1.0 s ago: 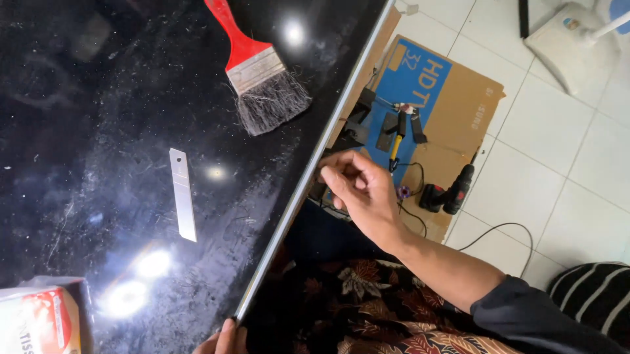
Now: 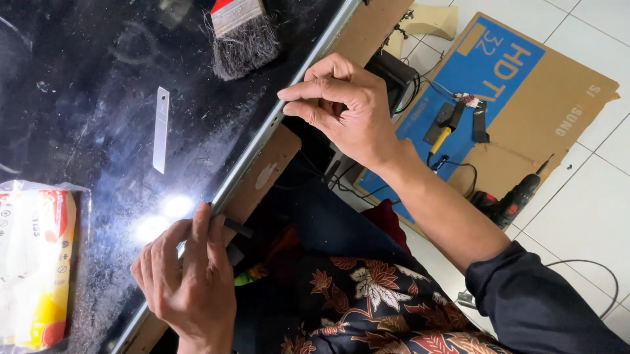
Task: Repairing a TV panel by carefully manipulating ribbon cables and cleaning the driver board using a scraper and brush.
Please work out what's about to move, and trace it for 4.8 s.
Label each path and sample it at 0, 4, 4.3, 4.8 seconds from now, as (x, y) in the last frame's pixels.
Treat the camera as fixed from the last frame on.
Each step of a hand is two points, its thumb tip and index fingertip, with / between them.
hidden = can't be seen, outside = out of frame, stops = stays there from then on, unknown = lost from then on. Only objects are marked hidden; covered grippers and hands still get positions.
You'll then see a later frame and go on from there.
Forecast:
left hand: (213, 214)/(204, 209) (310, 267)/(309, 254) stops
right hand: (286, 111)/(284, 92) outside outside outside

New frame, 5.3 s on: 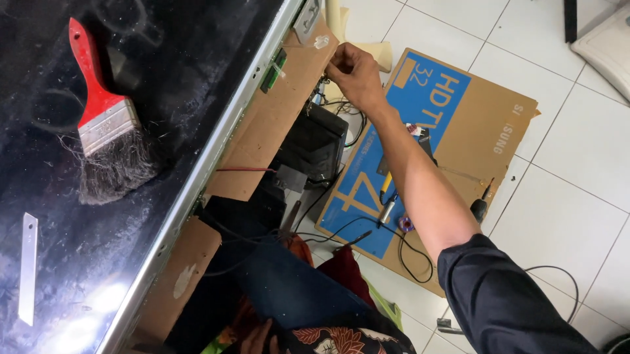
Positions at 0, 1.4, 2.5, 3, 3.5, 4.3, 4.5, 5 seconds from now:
left hand: (273, 333)/(270, 321) (273, 335)/(269, 320) (273, 325)/(266, 315) (338, 255)/(337, 233) (325, 206)/(331, 175) (278, 135)/(274, 117) stops
right hand: (324, 63)/(331, 68) (319, 65)/(314, 60) (331, 60)/(326, 49) (338, 48)/(341, 25) (340, 49)/(337, 34) (335, 64)/(319, 48) (325, 68)/(322, 57) (329, 60)/(321, 56)

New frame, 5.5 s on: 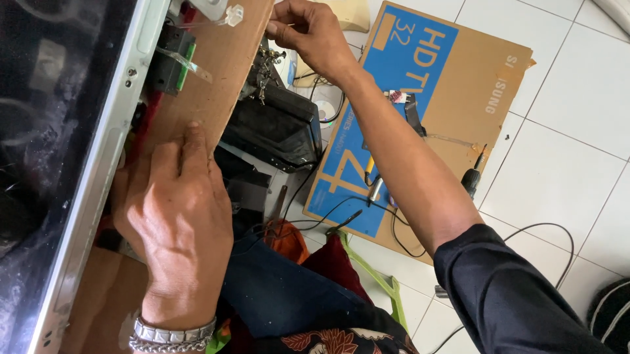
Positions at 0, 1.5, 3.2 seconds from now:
small metal screw: hidden (283, 24) (144, 77)
left hand: (206, 155)/(194, 125) (192, 156)/(189, 127) (279, 312)/(274, 299)
right hand: (267, 26)/(266, 25) (287, 18)/(288, 13) (154, 91)/(146, 76)

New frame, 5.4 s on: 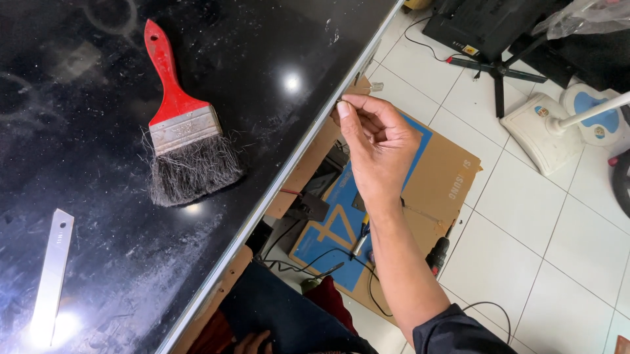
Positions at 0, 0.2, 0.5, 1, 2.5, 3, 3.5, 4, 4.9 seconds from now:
small metal screw: (340, 100) (340, 100) (342, 97) (354, 102) (256, 276) (379, 154) hidden hidden hidden
right hand: (342, 106)/(345, 99) (344, 108)/(349, 100) (346, 106)/(345, 106) (351, 110)/(359, 106) (257, 280)/(263, 272) (383, 160)/(386, 160) (343, 114)/(342, 103) (337, 115)/(347, 117) (349, 299)/(355, 290)

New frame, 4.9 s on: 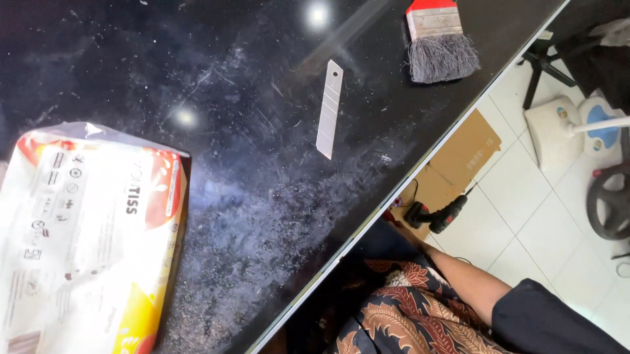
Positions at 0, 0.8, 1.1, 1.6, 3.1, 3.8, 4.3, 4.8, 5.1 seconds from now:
left hand: (297, 264)/(293, 255) (319, 332)/(318, 327) outside outside outside outside (325, 254)/(326, 248) unknown
right hand: (391, 225)/(394, 221) (375, 218)/(372, 203) (362, 208)/(362, 194) (359, 203)/(364, 187) (361, 206)/(363, 192) (357, 210)/(357, 196) (377, 210)/(374, 200) (516, 84)/(507, 70) (536, 62)/(535, 43)

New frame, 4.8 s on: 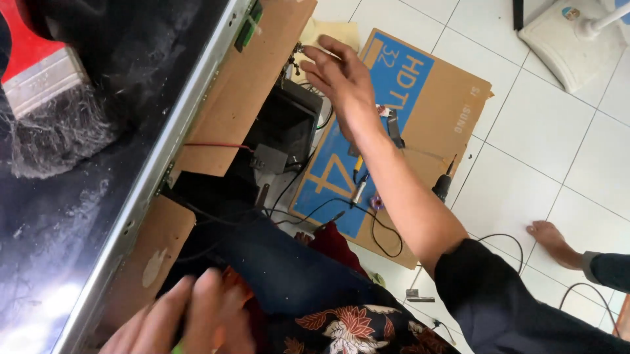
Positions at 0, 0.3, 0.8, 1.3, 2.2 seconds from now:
right hand: (322, 62)/(319, 44) (308, 29)/(302, 2) (315, 20)/(303, 13) (285, 44)/(289, 42) (295, 43)/(294, 37)

